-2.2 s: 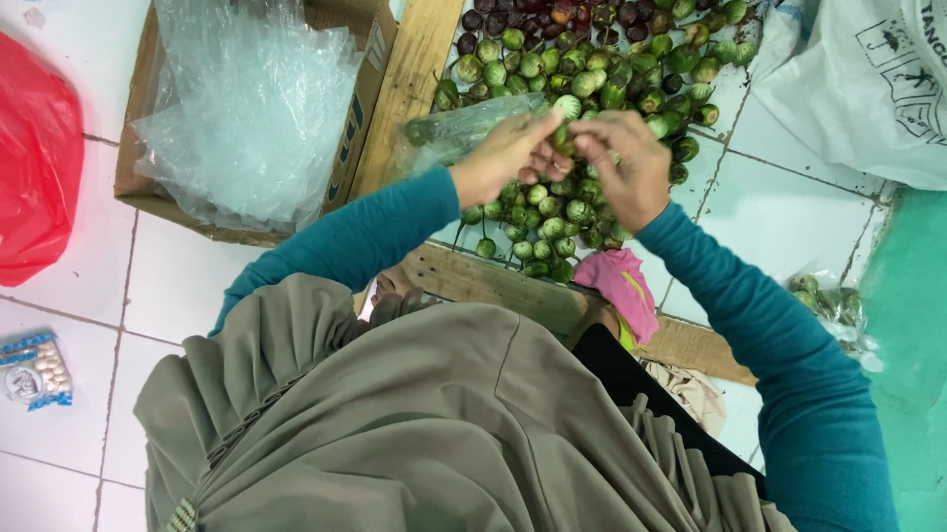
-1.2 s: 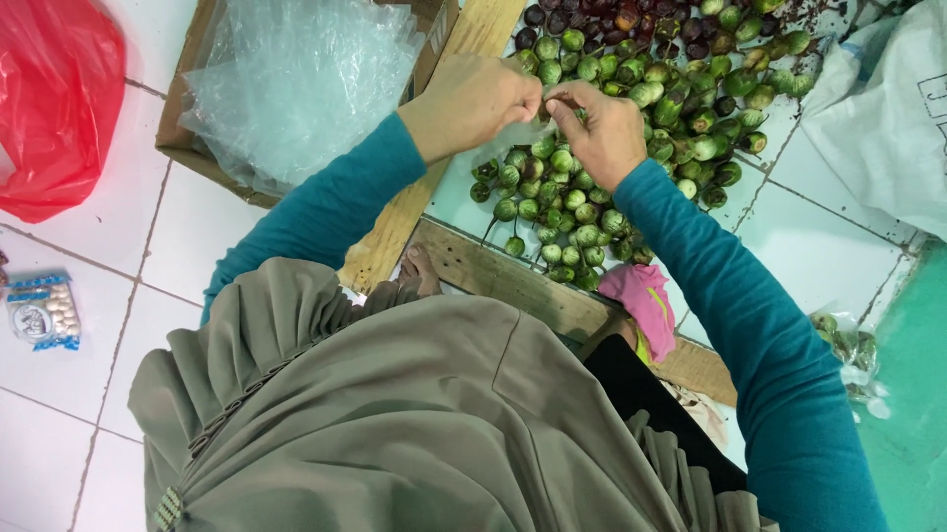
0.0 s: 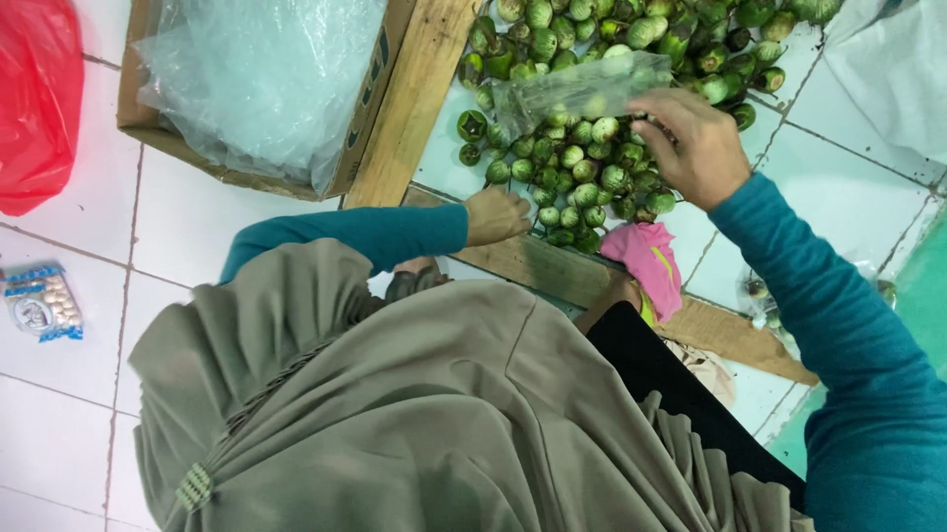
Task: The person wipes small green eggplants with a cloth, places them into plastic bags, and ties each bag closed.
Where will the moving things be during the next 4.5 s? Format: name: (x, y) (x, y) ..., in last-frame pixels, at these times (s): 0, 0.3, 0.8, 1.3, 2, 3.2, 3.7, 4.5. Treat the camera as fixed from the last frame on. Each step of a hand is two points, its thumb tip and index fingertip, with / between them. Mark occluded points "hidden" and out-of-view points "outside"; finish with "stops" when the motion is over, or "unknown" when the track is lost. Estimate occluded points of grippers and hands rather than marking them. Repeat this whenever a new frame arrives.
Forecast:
pink cloth: (647, 265) (647, 265) (631, 270) (659, 170) (670, 182) (673, 211) (658, 281) (635, 270)
small green eggplant: (537, 206) (557, 203) (591, 197) hidden hidden hidden (580, 197) (693, 99)
left hand: (507, 220)/(524, 220) (504, 215)/(509, 210) (586, 212)/(590, 186) (633, 207)/(642, 195) (638, 206)/(652, 183) (645, 213)/(647, 196) (588, 200)/(569, 195) (714, 73)/(701, 78)
right hand: (635, 125)/(631, 104) (667, 202)/(660, 189) (627, 263)/(622, 244) (642, 187)/(641, 152) (650, 208)/(650, 186) (650, 216)/(660, 193) (646, 253)/(655, 236) (715, 86)/(721, 84)

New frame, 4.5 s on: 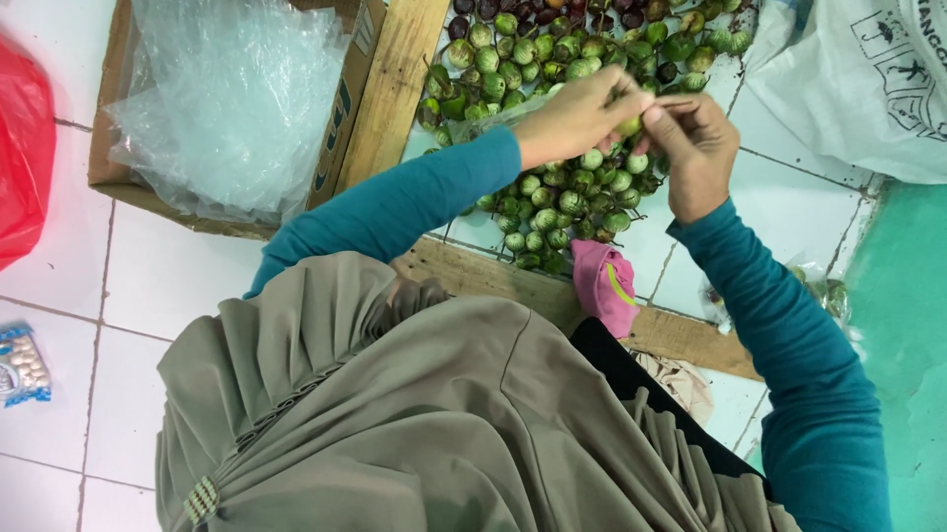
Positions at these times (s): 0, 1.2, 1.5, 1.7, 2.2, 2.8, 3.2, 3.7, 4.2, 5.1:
clear plastic bag: (496, 121) (488, 99) (498, 91) (508, 81) (550, 150) (550, 182) (519, 201) (522, 189) (503, 213) (546, 176)
small green eggplant: (629, 124) hidden hidden hidden hidden (501, 243) (487, 249) (457, 236) (476, 235) hidden
left hand: (645, 100)/(637, 105) (475, 31)/(443, 48) (495, 30)/(466, 61) (506, 117)/(479, 17) (566, 187)/(574, 173) (553, 233)/(551, 238) (560, 215)/(545, 237) (546, 217)/(506, 231) (552, 192)/(535, 215) (568, 147)/(559, 146)
right hand: (648, 111)/(652, 109) (499, 105)/(514, 106) (503, 93)/(509, 93) (504, 96)/(522, 89) (542, 124)/(541, 96) (629, 174)/(620, 160) (582, 191)/(518, 163) (632, 121)/(637, 101) (564, 228)/(576, 218) (573, 166)/(566, 149)

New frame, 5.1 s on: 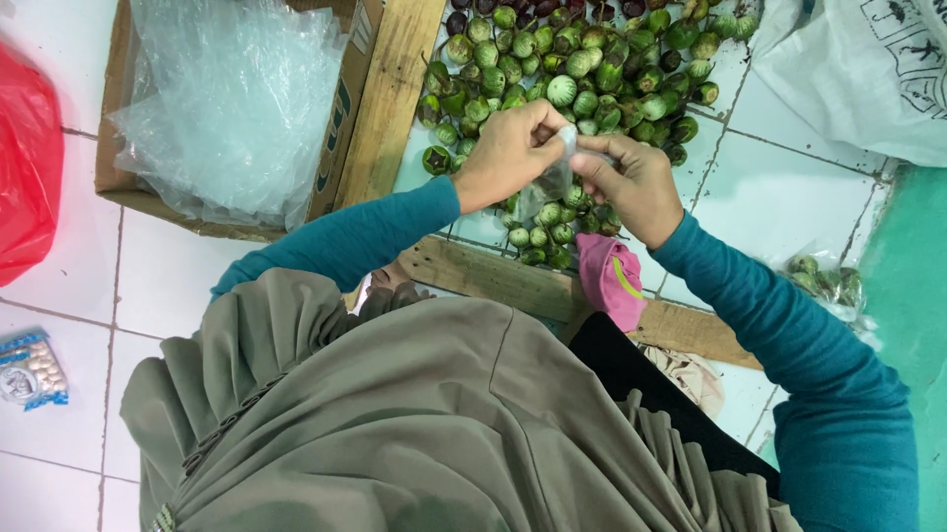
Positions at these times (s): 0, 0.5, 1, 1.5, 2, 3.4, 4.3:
clear plastic bag: (550, 171) (565, 170) (571, 169) (575, 174) (584, 194) (800, 271) hidden
left hand: (571, 143)/(562, 141) (573, 165)/(568, 161) (572, 151)/(560, 151) (572, 158)/(574, 158) (572, 164)/(588, 144) (770, 301)/(819, 274) (669, 276)/(697, 244)
right hand: (576, 161)/(569, 144) (575, 152)/(579, 146) (576, 157)/(586, 124) (570, 165)/(572, 127) (598, 149)/(596, 146) (819, 283)/(820, 275) (671, 261)/(669, 247)

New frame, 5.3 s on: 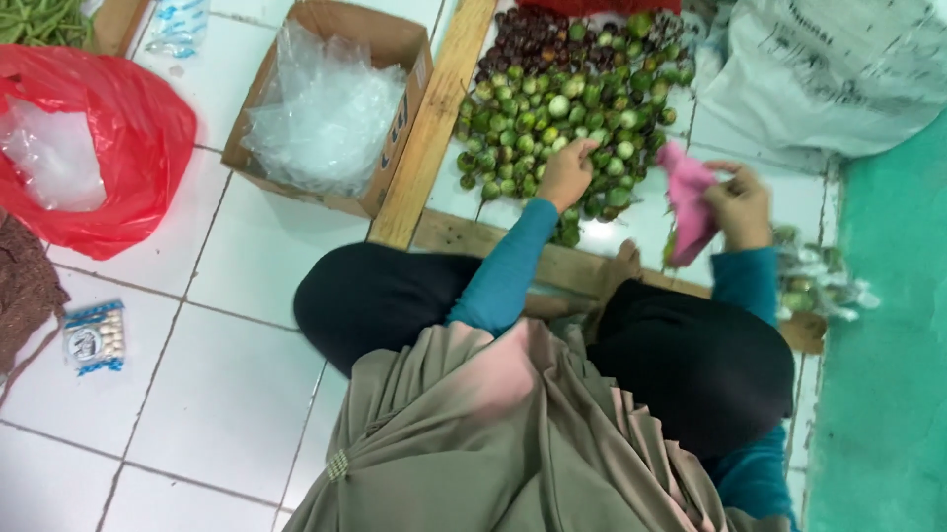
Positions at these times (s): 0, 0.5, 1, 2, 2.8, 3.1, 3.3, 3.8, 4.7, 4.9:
pink cloth: (687, 199) (721, 120) (749, 54) (650, 227) (655, 201) (655, 201) (655, 201) (667, 253) (639, 145) (593, 93)
clear plastic bag: hidden hidden hidden (416, 61) (570, 170) (555, 176) (519, 169) (483, 183) stops
left hand: (587, 164)/(596, 145) (634, 112)/(646, 78) (452, 21)/(456, 20) (397, 97)/(393, 92) (524, 161)/(523, 163) (497, 162)/(496, 162) (457, 128)/(453, 109) (509, 148)/(509, 142) (551, 151)/(543, 128) (586, 168)/(571, 132)

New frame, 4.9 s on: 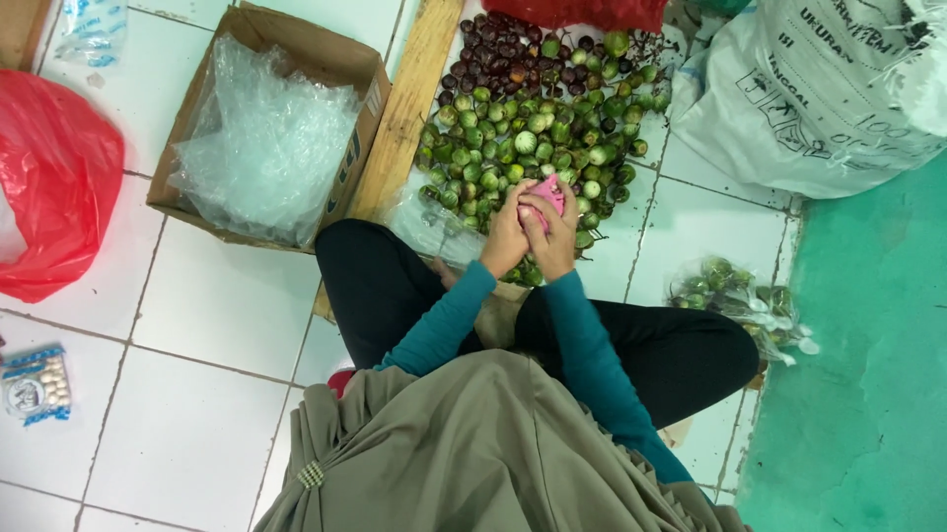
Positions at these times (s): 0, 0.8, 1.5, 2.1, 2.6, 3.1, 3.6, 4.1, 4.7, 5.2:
pink cloth: (545, 199) (583, 248) (554, 222) (548, 233) (565, 237) (572, 241) (577, 246) (601, 241) (579, 239) (579, 265)
small green eggplant: (517, 193) (560, 228) hidden hidden (545, 235) (551, 239) (556, 243) (566, 245) (552, 251) (542, 255)
left hand: (548, 222)/(534, 181) (566, 240)/(553, 184) (553, 236)/(549, 177) (548, 251)/(538, 182) (556, 248)/(544, 183) (558, 252)/(545, 188) (567, 256)/(549, 194) (572, 259)/(564, 228) (571, 258)/(565, 207) (544, 265)/(528, 213)
right hand: (525, 208)/(525, 195) (581, 199)/(581, 197) (542, 216)/(548, 197) (548, 214)/(548, 202) (561, 208)/(566, 198) (569, 215)/(573, 202) (572, 218)/(577, 208) (605, 214)/(606, 205) (557, 237)/(570, 217) (579, 257)/(587, 241)

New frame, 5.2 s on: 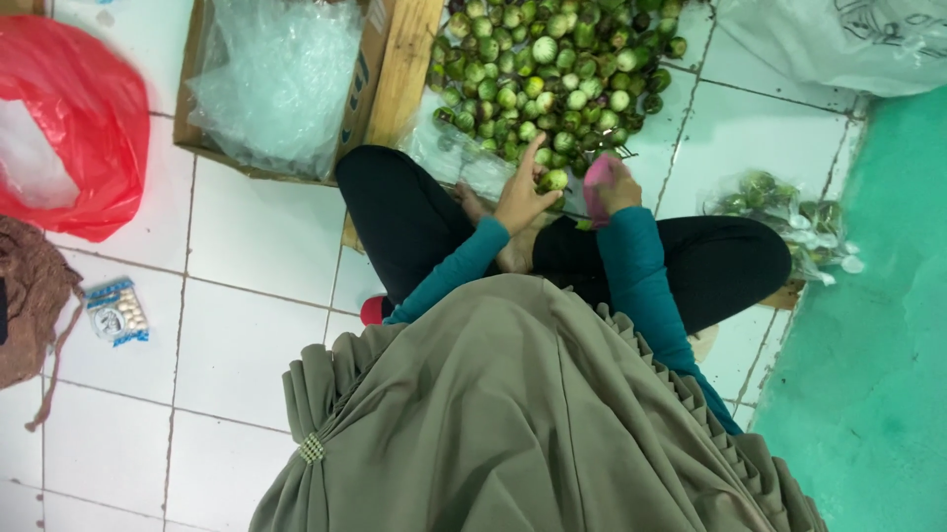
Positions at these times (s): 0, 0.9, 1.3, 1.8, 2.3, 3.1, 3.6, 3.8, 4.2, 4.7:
clear plastic bag: (459, 155) (452, 159) (456, 157) (475, 159) (482, 182) (474, 188) (469, 192) (472, 200) (460, 175) (494, 134)
small green eggplant: (555, 180) (572, 193) (567, 195) (539, 166) (512, 163) (496, 192) (481, 205) (475, 210) (456, 189) (518, 105)
left hand: (558, 191)/(539, 136) (489, 192)/(491, 189) (484, 193)/(490, 198) (487, 169)/(490, 151) (477, 185)/(478, 167) (476, 194)/(471, 185) (455, 206)/(453, 190) (452, 212)/(450, 189) (407, 146)/(409, 133) (453, 144)/(459, 111)
right hand: (600, 180)/(609, 162) (566, 184)/(565, 175) (559, 185)/(557, 175) (532, 170)/(534, 147) (501, 169)/(507, 149) (474, 199)/(474, 177) (466, 212)/(457, 201) (477, 202)/(463, 195) (474, 150)/(464, 150) (593, 153)/(586, 141)

